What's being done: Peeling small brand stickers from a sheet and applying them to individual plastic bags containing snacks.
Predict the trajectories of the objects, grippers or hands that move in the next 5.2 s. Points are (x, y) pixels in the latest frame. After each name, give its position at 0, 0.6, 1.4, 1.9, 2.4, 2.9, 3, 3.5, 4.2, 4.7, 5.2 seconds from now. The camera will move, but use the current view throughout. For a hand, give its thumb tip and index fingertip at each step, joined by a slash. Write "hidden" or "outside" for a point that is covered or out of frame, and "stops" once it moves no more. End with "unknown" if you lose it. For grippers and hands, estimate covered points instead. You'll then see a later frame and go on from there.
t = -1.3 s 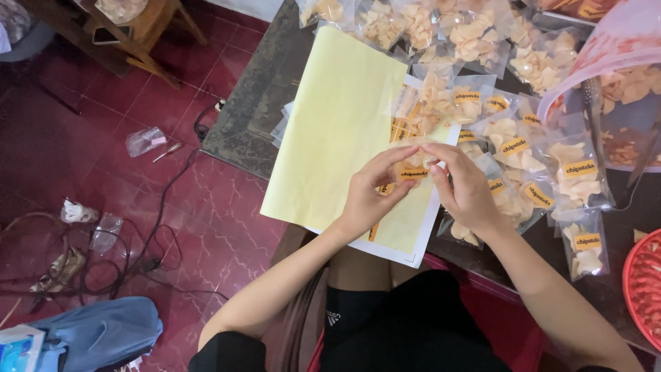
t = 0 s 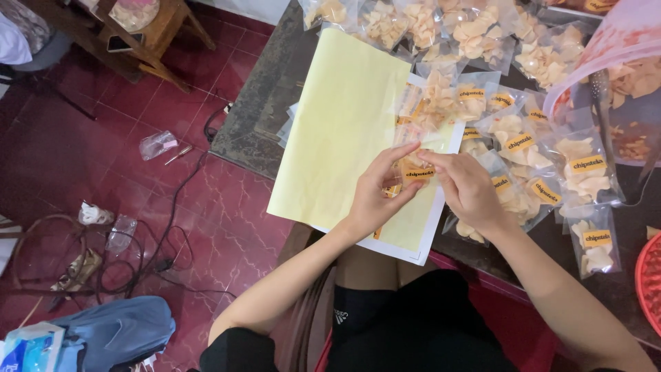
left hand: (422, 182)/(417, 141) (422, 186)/(418, 145) (423, 185)/(419, 143) (422, 184)/(416, 143) (421, 183)/(412, 140) (420, 183)/(409, 139) (420, 183)/(400, 133) (413, 179)/(403, 129) (411, 175)/(387, 120) (409, 170)/(410, 138) (415, 180)/(414, 142)
right hand: (440, 168)/(421, 156) (439, 168)/(424, 157) (430, 169)/(424, 159) (426, 172)/(420, 156) (425, 168)/(419, 149) (422, 168)/(415, 151) (422, 169)/(416, 150) (417, 172)/(413, 148) (421, 171)/(416, 149) (427, 166)/(420, 148) (427, 173)/(427, 146)

